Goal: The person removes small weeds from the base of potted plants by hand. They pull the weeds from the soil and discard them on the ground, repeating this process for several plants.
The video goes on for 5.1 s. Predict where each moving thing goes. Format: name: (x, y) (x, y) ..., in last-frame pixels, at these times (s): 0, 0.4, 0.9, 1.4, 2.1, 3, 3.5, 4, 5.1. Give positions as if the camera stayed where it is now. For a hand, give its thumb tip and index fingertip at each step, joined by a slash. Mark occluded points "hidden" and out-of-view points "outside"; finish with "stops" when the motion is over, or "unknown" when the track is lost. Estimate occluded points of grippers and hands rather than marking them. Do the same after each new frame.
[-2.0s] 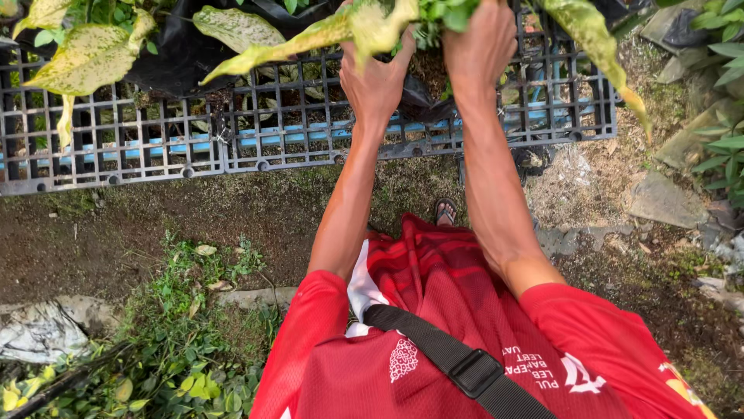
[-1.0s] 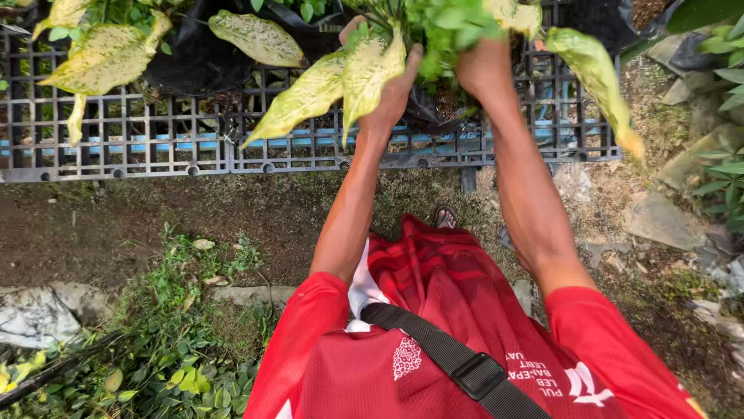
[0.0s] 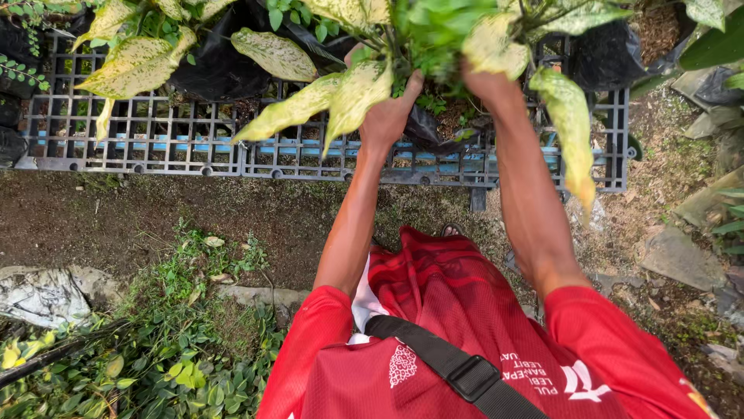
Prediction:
bunch of small-leaved green weeds: (442, 29) (463, 44) (458, 67) (494, 16) (477, 8) (510, 72) (475, 48) (573, 38) (551, 53)
left hand: (422, 78)/(389, 63) (427, 81)/(404, 114) (371, 78)/(383, 53) (454, 79)/(443, 56) (412, 78)/(419, 63) unknown
right hand: (454, 46)/(455, 39) (481, 51)/(484, 37) (483, 68)/(474, 57) (491, 41)/(490, 20) (483, 15)/outside (493, 88)/(495, 72) (479, 75)/(492, 47) (573, 43)/(587, 22) (545, 71)/(543, 51)

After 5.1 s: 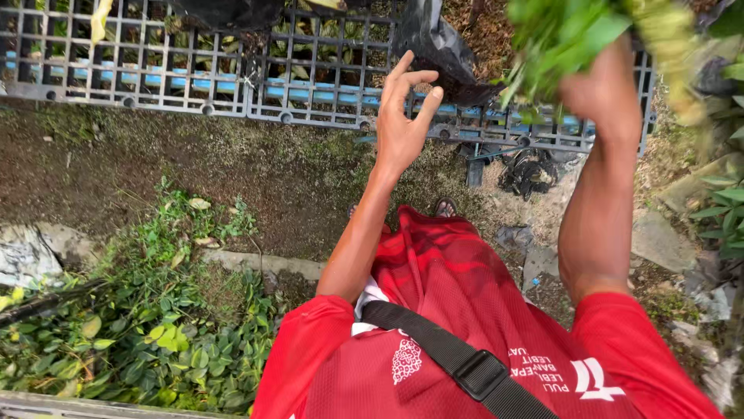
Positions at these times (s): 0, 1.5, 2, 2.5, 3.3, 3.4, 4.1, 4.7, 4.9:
large speckled plant in wide black polybag: (482, 41) (482, 41) (482, 41) (482, 41) (491, 58) (534, 71) (536, 79) stops
left hand: (437, 96)/(433, 80) (236, 213)/(237, 207) (414, 113)/(416, 105) outside (426, 65)/(425, 75) (454, 120)/(449, 139) (470, 109)/(453, 49) (529, 22)/outside unknown
right hand: (552, 59)/(552, 38) (350, 227)/(347, 228) (557, 87)/(561, 90) (508, 118)/(518, 120) (542, 113)/(545, 113) (583, 77)/(591, 79) (512, 132)/(513, 117) (513, 93)/(509, 82) (511, 107)/(515, 90)

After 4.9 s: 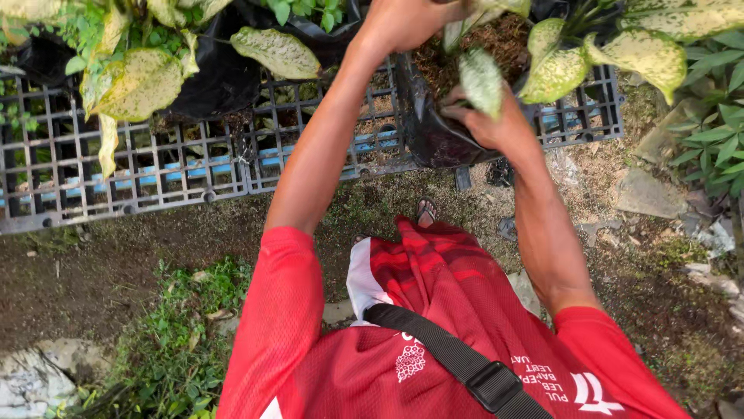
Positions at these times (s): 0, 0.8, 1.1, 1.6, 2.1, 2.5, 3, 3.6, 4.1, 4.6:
large speckled plant in wide black polybag: (488, 70) (488, 70) (488, 70) (488, 70) (488, 70) (488, 70) (488, 70) (515, 90) (570, 95) (616, 112)
right hand: (468, 105)/(468, 88) (451, 53)/(439, 38) (455, 72)/(446, 54) (502, 103)/(492, 78) (430, 77)/(432, 59) (444, 74)/(443, 65) (320, 211)/(301, 182) (539, 120)/(538, 114) (593, 141)/(581, 137) (677, 142)/(660, 137)

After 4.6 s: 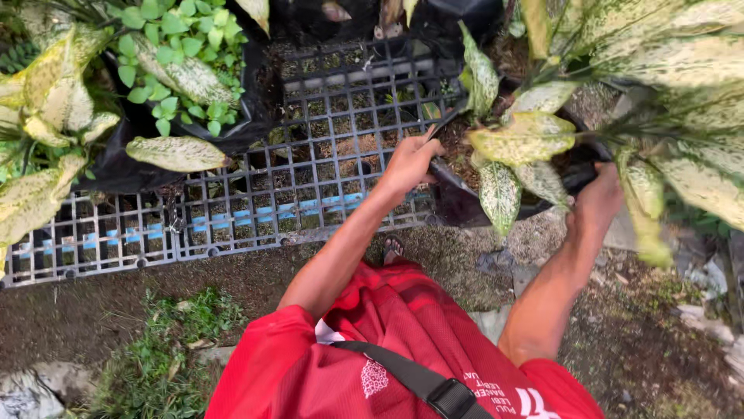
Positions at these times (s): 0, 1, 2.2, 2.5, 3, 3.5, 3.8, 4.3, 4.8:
large speckled plant in wide black polybag: (523, 140) (476, 214) stops
yellowing speckled plant in black polybag: (64, 134) (64, 134) (148, 129) (118, 174) (85, 200) stops
green-white speckled plant in black polybag: (192, 87) (192, 87) (192, 87) (192, 87) (295, 103) (309, 109) (326, 153) (337, 126) (337, 126)
clump of broad-leaved green weeds with roots: (180, 61) (180, 61) (180, 61) (180, 61) (180, 61) (280, 112) (305, 155) (328, 126) (328, 126)
left hand: (439, 144)/(445, 153) (190, 210)/(200, 201) (125, 146)/(139, 144) (86, 210)/(97, 204) (212, 256)/(224, 252) (237, 262)/(245, 260) (272, 236)/(267, 223) (338, 185)/(337, 167) (339, 184)/(327, 163)
right hand: (608, 165)/(594, 160) (342, 144)/(341, 152) (251, 185)/(254, 172) (368, 131)/(375, 138) (358, 63)/(361, 62) (370, 121)/(370, 123) (345, 211)/(342, 203) (364, 189)/(366, 186) (363, 183)/(369, 160)

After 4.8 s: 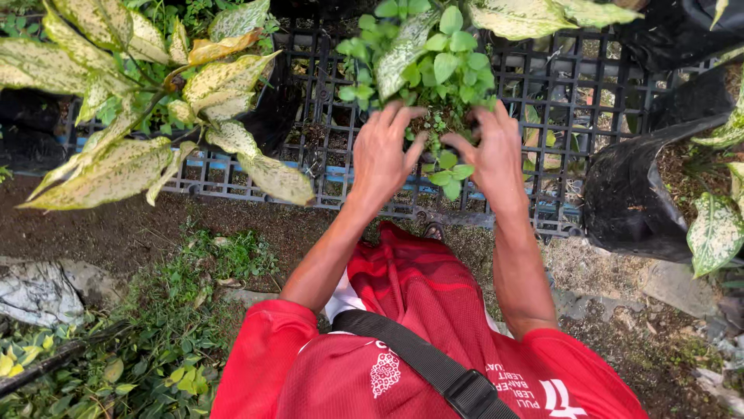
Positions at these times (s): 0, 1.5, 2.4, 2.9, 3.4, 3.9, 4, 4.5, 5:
clump of broad-leaved green weeds with roots: (442, 61) (424, 81) (477, 47) (431, 38) (473, 41) (481, 42) (492, 61) (490, 87) (492, 50)
left hand: (423, 135)/(418, 109) (415, 105)/(396, 70) (390, 85)/(380, 66) (374, 85)/(364, 69) (374, 75)/(356, 25) (410, 148)/(408, 124) (428, 159)/(428, 138) (433, 141)/(422, 120) (427, 155)/(425, 150)
right hand: (449, 140)/(463, 116) (440, 105)/(439, 84) (435, 81)/(448, 56) (427, 84)/(427, 62) (446, 54)/(449, 40) (464, 59)/(461, 45) (474, 89)/(464, 71) (452, 112)/(457, 92) (475, 63)/(473, 44)

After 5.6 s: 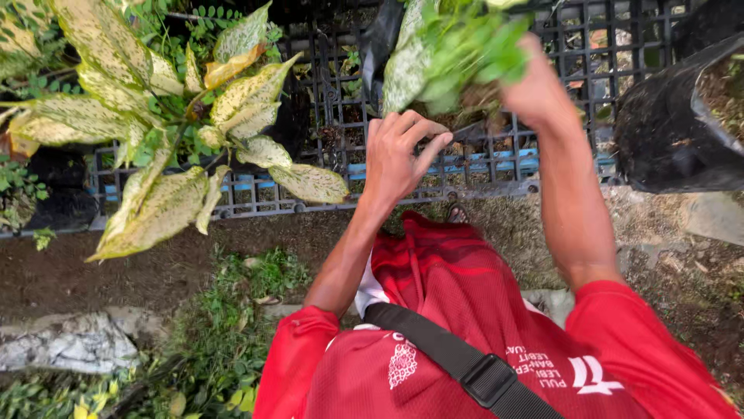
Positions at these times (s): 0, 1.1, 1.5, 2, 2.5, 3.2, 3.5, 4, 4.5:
clump of broad-leaved green weeds with roots: (471, 56) (467, 59) outside (463, 31) outside (495, 2) outside outside outside
left hand: (447, 137)/(441, 132) (426, 31)/(415, 11) (458, 27)/(407, 21) (441, 54)/(435, 40) (461, 55)/(452, 47) (459, 44)/(440, 17) (457, 32)/(431, 11) (452, 41)/(431, 29) (458, 31)/(440, 42)
right hand: (481, 63)/(475, 30) (487, 85)/(470, 68) (476, 11)/outside (470, 14)/outside (442, 10)/outside (488, 24)/(494, 10) outside outside outside

